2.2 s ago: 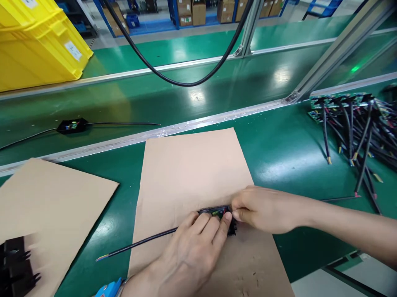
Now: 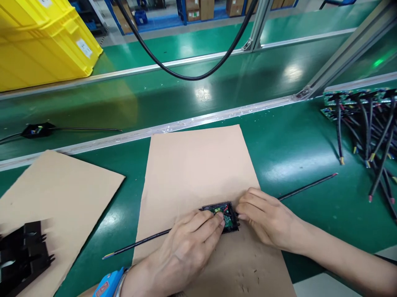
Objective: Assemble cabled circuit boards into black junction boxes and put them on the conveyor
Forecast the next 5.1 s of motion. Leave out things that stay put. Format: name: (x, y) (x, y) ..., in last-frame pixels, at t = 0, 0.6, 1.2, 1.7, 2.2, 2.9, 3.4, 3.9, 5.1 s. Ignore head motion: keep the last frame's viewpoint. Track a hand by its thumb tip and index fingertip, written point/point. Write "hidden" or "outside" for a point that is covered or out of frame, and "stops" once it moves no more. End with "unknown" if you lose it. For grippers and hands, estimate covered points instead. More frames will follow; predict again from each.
black junction box with cabled board: (220, 218) (222, 216) (225, 224) (197, 143) (117, 101) stops
black junction box shell: hidden hidden hidden hidden hidden (5, 267) (151, 166) (203, 147) (187, 146)
black junction box shell: hidden hidden hidden hidden hidden (46, 260) (147, 181) (190, 164) (192, 165)
black junction box shell: hidden hidden hidden hidden outside outside outside (192, 242) (200, 185)
black junction box shell: hidden hidden hidden hidden hidden outside outside (200, 265) hidden
left hand: (212, 236)/(227, 225) (205, 239)/(228, 216) (206, 239)/(228, 213) (109, 262)/(116, 239) outside outside outside/(27, 287) outside/(208, 229) unknown
right hand: (246, 212)/(239, 220) (248, 213)/(237, 218) (247, 222)/(236, 212) (216, 146)/(207, 127) (96, 161)/(99, 156) (52, 272)/(28, 275) (154, 156)/(151, 164) (209, 136)/(195, 147) (201, 151)/(194, 147)

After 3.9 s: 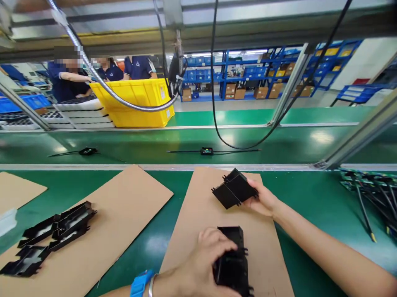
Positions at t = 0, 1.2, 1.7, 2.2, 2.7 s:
black junction box shell: (239, 185) (223, 183) stops
black junction box shell: (231, 243) (231, 218) stops
green circuit board with cables: hidden hidden hidden (302, 199) (330, 200)
right hand: (244, 179)/(233, 184) (233, 189)/(229, 185) outside (340, 242)/(330, 221) outside

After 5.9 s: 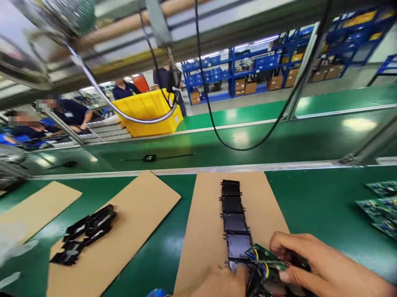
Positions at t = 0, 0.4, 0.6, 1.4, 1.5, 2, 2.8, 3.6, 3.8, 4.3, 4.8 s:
green circuit board with cables: (267, 260) (249, 230) (238, 222) (232, 219) (233, 219) (232, 220) (232, 224) (232, 224) (232, 225) (233, 225) (237, 228)
left hand: outside/(247, 291) (220, 249)/(229, 234) (237, 228)/(235, 217) (224, 226)/(231, 211) (225, 226)/(232, 211) (223, 226)/(231, 211) (224, 226)/(230, 212) (220, 218)/(222, 225) (219, 219)/(220, 226) (219, 221)/(217, 228) (220, 222)/(221, 223)
right hand: (283, 276)/(283, 275) (263, 232)/(275, 245) (251, 221)/(260, 230) (243, 221)/(239, 218) (243, 221)/(238, 218) (239, 218)/(236, 219) (236, 221)/(234, 222) (235, 225)/(237, 223) (235, 225)/(237, 224) (233, 222)/(236, 221) unknown

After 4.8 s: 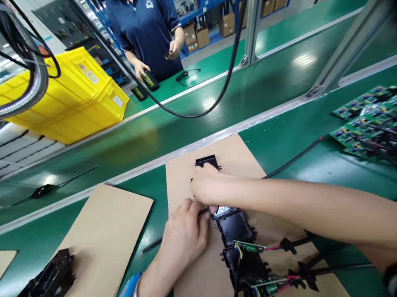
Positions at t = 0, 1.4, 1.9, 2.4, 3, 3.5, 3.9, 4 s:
black junction box shell: (222, 208) (196, 199) (192, 201) (199, 197) (187, 209) (183, 207) (189, 205) (190, 204)
green circuit board with cables: (223, 210) (197, 196) (192, 198) (200, 195) (186, 206) (182, 203) (188, 202) (189, 201)
left hand: (203, 213)/(205, 211) (215, 216)/(229, 211) (212, 217)/(227, 209) (210, 217)/(223, 196) (214, 224)/(223, 205) (213, 219)/(220, 203) (215, 221)/(224, 203) (214, 222)/(224, 202)

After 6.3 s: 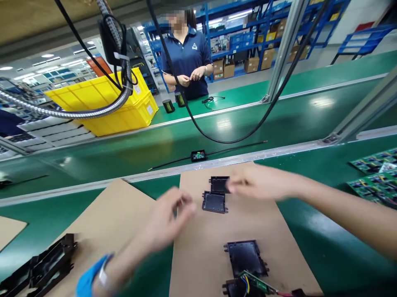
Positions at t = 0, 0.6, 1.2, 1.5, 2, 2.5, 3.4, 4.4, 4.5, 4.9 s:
black junction box shell: (198, 156) (198, 156) (179, 158) (207, 171) (255, 219) (261, 219) (264, 220) (250, 217) (249, 217) (237, 204)
green circuit board with cables: (198, 156) (198, 156) (179, 158) (208, 171) (256, 219) (260, 223) (264, 223) (248, 218) (247, 218) (237, 209)
green circuit board with cables: (256, 283) (251, 252) (245, 245) stops
left hand: (192, 207)/(191, 203) outside/(221, 283) (180, 154)/(178, 150) (198, 183)/(191, 158) (223, 220)/(216, 182) (221, 223)/(216, 188) (223, 227)/(222, 192) (227, 233)/(223, 192) (227, 232)/(223, 192) (219, 216)/(215, 183)
right hand: (232, 193)/(233, 198) (274, 268)/(269, 281) (228, 208)/(225, 206) (217, 178)/(213, 150) (227, 195)/(212, 187) (227, 195)/(220, 198) (225, 201)/(226, 199) (221, 206)/(221, 201) (222, 207)/(223, 202) (218, 199)/(218, 193)

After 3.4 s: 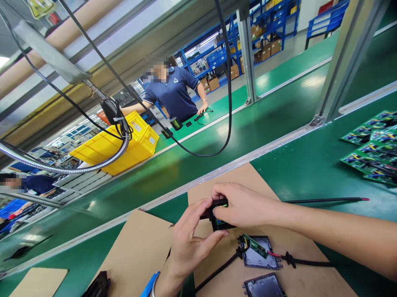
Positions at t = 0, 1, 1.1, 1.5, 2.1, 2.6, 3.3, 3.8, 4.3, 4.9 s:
black junction box shell: (222, 214) (220, 215) (220, 216) (219, 208) (198, 162) (179, 186) stops
green circuit board with cables: (222, 217) (219, 216) (219, 217) (220, 212) (199, 162) (179, 186) stops
green circuit board with cables: (256, 247) (256, 247) (256, 247) (256, 247) (256, 247) (256, 247) (250, 231) (234, 208) stops
green circuit board with cables: hidden hidden hidden hidden hidden outside (251, 232) (246, 234) (241, 225) (241, 225)
left hand: (225, 233)/(213, 201) (229, 237)/(215, 200) (228, 236)/(215, 200) (222, 223)/(211, 194) (204, 168)/(200, 161) outside (228, 259)/(227, 250) (226, 257)/(227, 248) outside outside
right hand: (220, 208)/(220, 206) (220, 213)/(219, 208) (220, 214)/(221, 210) (216, 208)/(216, 202) (248, 155)/(244, 154) outside (274, 239)/(271, 229) (259, 223)/(254, 227) outside (283, 288)/outside

